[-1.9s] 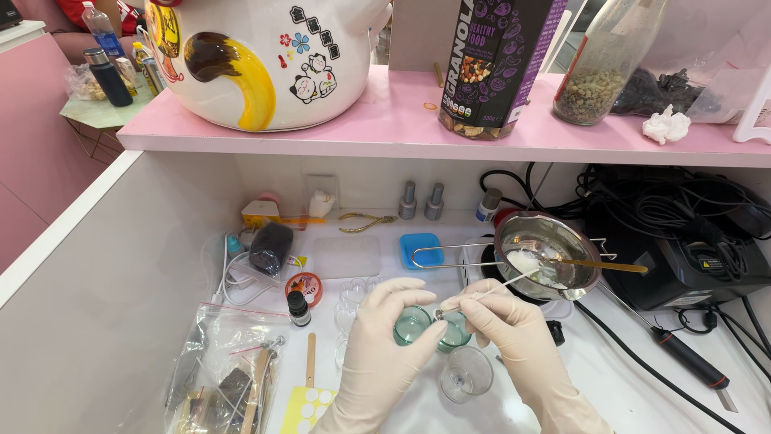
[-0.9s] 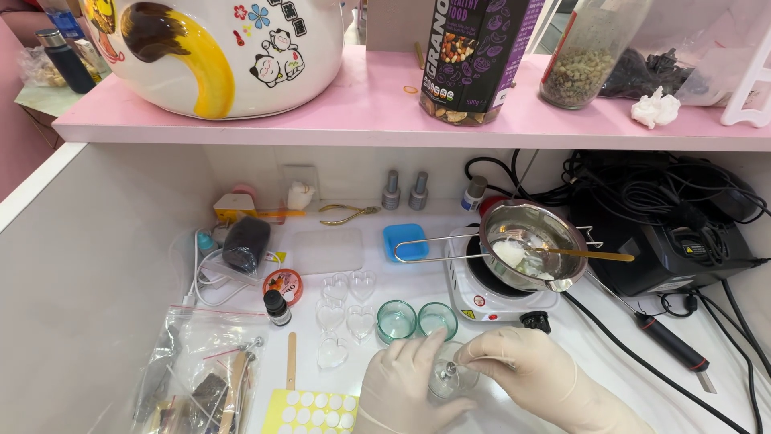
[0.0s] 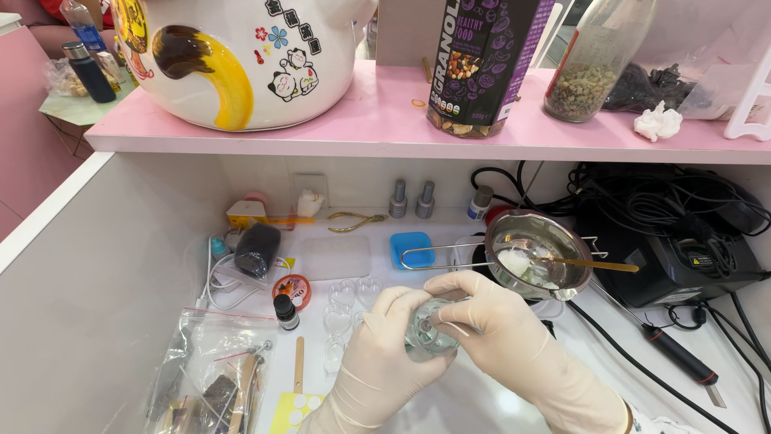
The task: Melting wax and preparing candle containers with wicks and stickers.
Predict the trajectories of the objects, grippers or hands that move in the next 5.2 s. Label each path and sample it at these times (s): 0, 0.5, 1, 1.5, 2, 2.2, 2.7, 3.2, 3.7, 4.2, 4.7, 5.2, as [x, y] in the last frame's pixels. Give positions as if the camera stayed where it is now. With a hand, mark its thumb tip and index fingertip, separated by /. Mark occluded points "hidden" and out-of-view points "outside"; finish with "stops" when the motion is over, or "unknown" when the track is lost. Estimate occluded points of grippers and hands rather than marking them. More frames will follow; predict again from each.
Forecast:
clear glass candle cup: [431, 329] [423, 314] [419, 310] [417, 310] [417, 315] [415, 318] [414, 319] [412, 321] [407, 320] [400, 325] [398, 324] [393, 314]
white candle wick with metal tab: [453, 325] [439, 313] [436, 308] [432, 300] [435, 305] [430, 305] [428, 306] [426, 311] [433, 309] [455, 296] [448, 298] [450, 274]
left hand: [446, 352]/[432, 296] [434, 337]/[424, 283] [430, 332]/[420, 277] [429, 330]/[416, 275] [424, 338]/[421, 278] [425, 340]/[424, 278] [424, 340]/[423, 278] [422, 341]/[419, 282] [429, 344]/[401, 288] [425, 354]/[419, 317] [417, 343]/[417, 299] [413, 331]/[422, 295]
right hand: [443, 333]/[428, 325] [432, 315]/[418, 306] [428, 311]/[415, 302] [427, 308]/[414, 300] [422, 309]/[413, 300] [424, 308]/[413, 298] [422, 304]/[412, 293] [415, 314]/[413, 311] [419, 319]/[405, 314] [424, 306]/[417, 291] [420, 308]/[409, 289] [430, 296]/[421, 293]

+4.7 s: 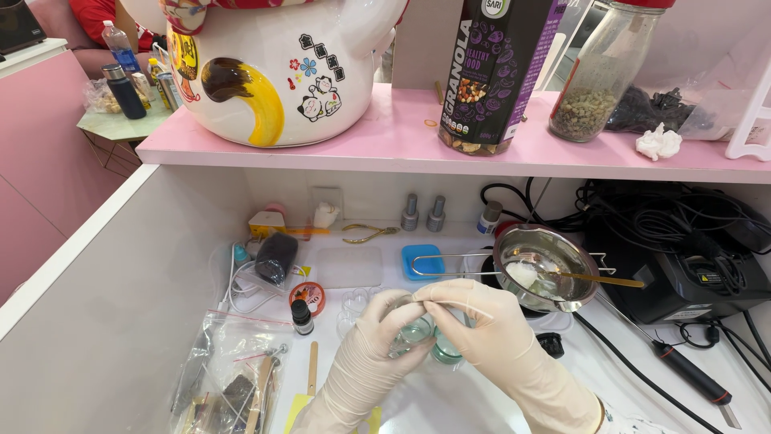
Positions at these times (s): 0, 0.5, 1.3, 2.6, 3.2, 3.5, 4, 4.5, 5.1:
white candle wick with metal tab: [458, 306] [460, 284] [452, 302] [440, 320] [438, 322] [436, 322] [434, 322] stops
left hand: [427, 350]/[428, 307] [423, 339]/[433, 303] [428, 344]/[424, 322] [434, 347]/[428, 284] [428, 349]/[427, 288] [430, 350]/[429, 288] [429, 351]/[429, 288] [431, 353]/[430, 289] [430, 358]/[436, 294]
right hand: [431, 315]/[420, 297] [440, 305]/[432, 302] [448, 318]/[436, 309] [429, 326]/[425, 320] [426, 327]/[424, 321] [426, 326]/[424, 320] [421, 327]/[417, 323] [423, 325]/[421, 320] [422, 331]/[415, 324]

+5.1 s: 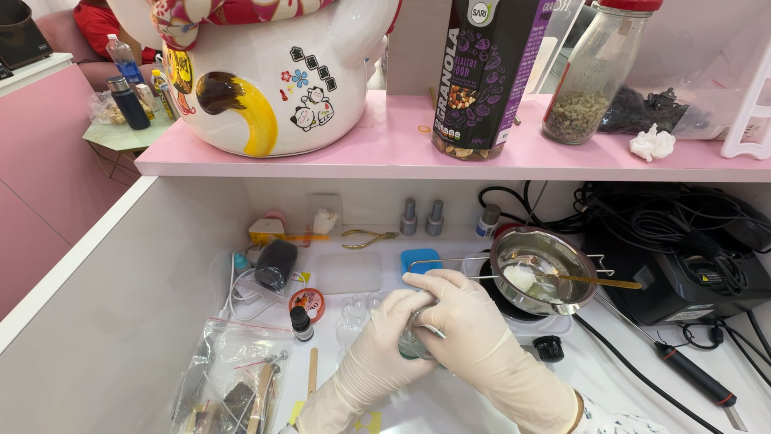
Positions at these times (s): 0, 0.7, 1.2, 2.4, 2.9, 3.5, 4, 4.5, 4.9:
clear glass candle cup: [416, 335] [419, 343] [419, 346] [409, 375] [330, 327] [321, 325] [370, 331] [442, 356] [457, 325]
white candle wick with metal tab: [430, 329] [429, 335] [427, 335] [481, 326] [391, 342] [370, 323] hidden hidden hidden
metal tweezers: [535, 402] [535, 402] [535, 402] [535, 402] [535, 402] [535, 402] [535, 402] [527, 376] [515, 353]
left hand: [429, 360]/[435, 297] [442, 366]/[438, 308] [441, 368]/[440, 312] [427, 407]/[423, 360] [354, 345]/[341, 302] [347, 339]/[329, 296] [396, 354]/[377, 305] [464, 392]/[455, 330] [476, 357]/[469, 292]
right hand: [422, 334]/[414, 327] [426, 341]/[419, 330] [425, 340]/[407, 313] [470, 364]/[464, 364] [396, 347]/[407, 350] [378, 322]/[387, 329] [456, 339]/[433, 335] [532, 400]/[546, 386] [593, 349]/[575, 338]

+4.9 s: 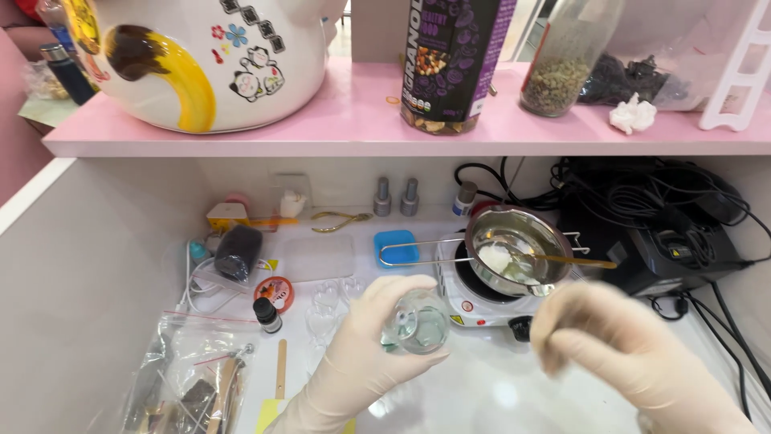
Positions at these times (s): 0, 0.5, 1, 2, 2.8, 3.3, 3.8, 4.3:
clear glass candle cup: [418, 323] [408, 302] [410, 304] [409, 308] [408, 314] [407, 314] [405, 318] [394, 318]
metal tweezers: [480, 349] [444, 310] [438, 302] [435, 310] [428, 314] [425, 312] [423, 315] [411, 316]
left hand: [438, 357]/[432, 287] [434, 332]/[430, 260] [429, 331]/[427, 263] [429, 332]/[427, 270] [427, 334]/[423, 275] [429, 332]/[423, 275] [430, 334]/[420, 282] [423, 339]/[408, 283]
right hand: [560, 343]/[543, 331] [437, 318]/[433, 298] [428, 307]/[428, 302] [427, 311]/[430, 312] [424, 325]/[422, 321] [422, 325]/[418, 320] [418, 330]/[417, 324] [412, 331]/[411, 328]

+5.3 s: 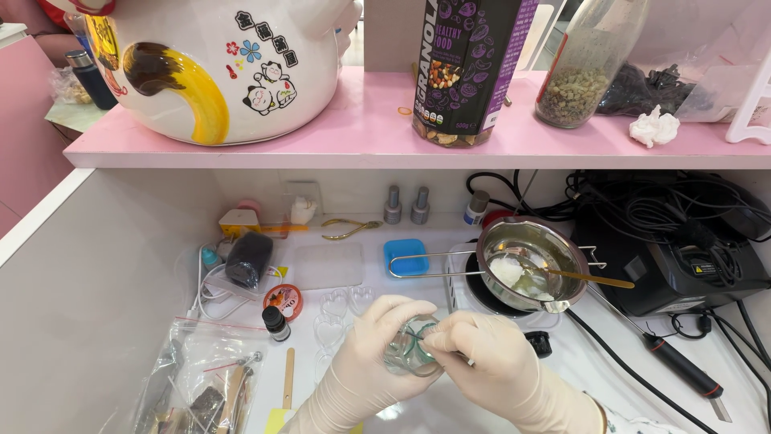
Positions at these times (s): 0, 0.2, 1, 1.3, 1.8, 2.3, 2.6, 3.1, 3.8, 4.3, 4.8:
clear glass candle cup: [414, 346] [416, 350] [405, 354] [405, 355] [406, 358] [398, 354] [398, 355] [398, 356] [311, 383] [263, 387] [286, 396]
metal tweezers: [438, 345] [435, 348] [417, 356] [415, 354] [423, 354] [422, 368] [412, 361] [408, 356] [375, 338] [333, 334] [404, 331]
left hand: [436, 370]/[430, 309] [435, 371]/[430, 315] [424, 381]/[427, 319] [429, 385]/[426, 319] [428, 387]/[424, 321] [419, 386]/[419, 317] [420, 385]/[420, 318] [421, 388]/[419, 320] [336, 407]/[330, 339] [284, 411]/[269, 343] [327, 431]/[305, 362]
right hand: [432, 353]/[433, 347] [430, 355]/[436, 354] [420, 369]/[418, 363] [423, 366]/[422, 359] [425, 362]/[428, 362] [420, 378]/[415, 366] [416, 373]/[409, 353] [425, 379]/[405, 357] [364, 346]/[353, 328] [320, 347]/[312, 329] [402, 345]/[387, 331]

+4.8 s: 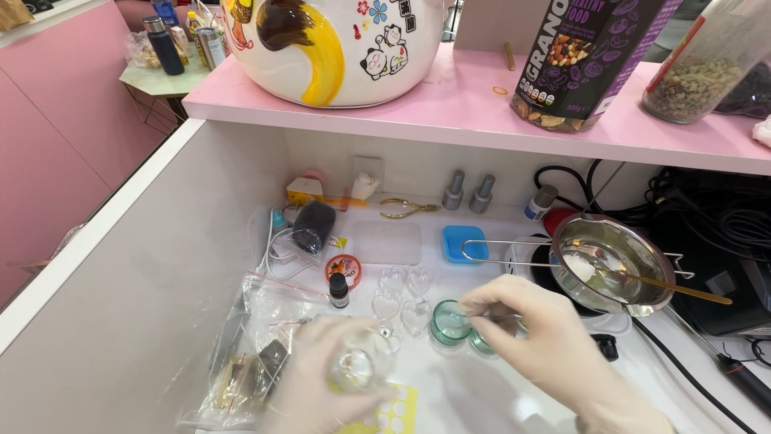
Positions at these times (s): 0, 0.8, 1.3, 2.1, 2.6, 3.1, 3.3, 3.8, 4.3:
clear glass candle cup: [360, 362] [449, 372] stops
white candle wick with metal tab: [385, 328] hidden hidden [400, 329] [368, 324] hidden hidden hidden [372, 325]
metal tweezers: [484, 315] [483, 328] [473, 335] [432, 337] [421, 336] [483, 313] [523, 323] [553, 339] [547, 337]
left hand: [394, 401]/[376, 332] [378, 336]/[379, 338] [392, 333]/[377, 322] [396, 335]/[390, 339] [361, 322]/[363, 324] [351, 317]/[353, 324] [356, 315]/[351, 322] [364, 307]/[364, 333] [355, 320]/[373, 319]
right hand: [481, 328]/[467, 312] [462, 333]/[456, 334] [448, 337]/[443, 337] [424, 354]/[410, 330] [423, 345]/[411, 338] [463, 318]/[448, 302] [506, 332]/[488, 312] [537, 349]/[516, 329] [545, 355]/[521, 337]

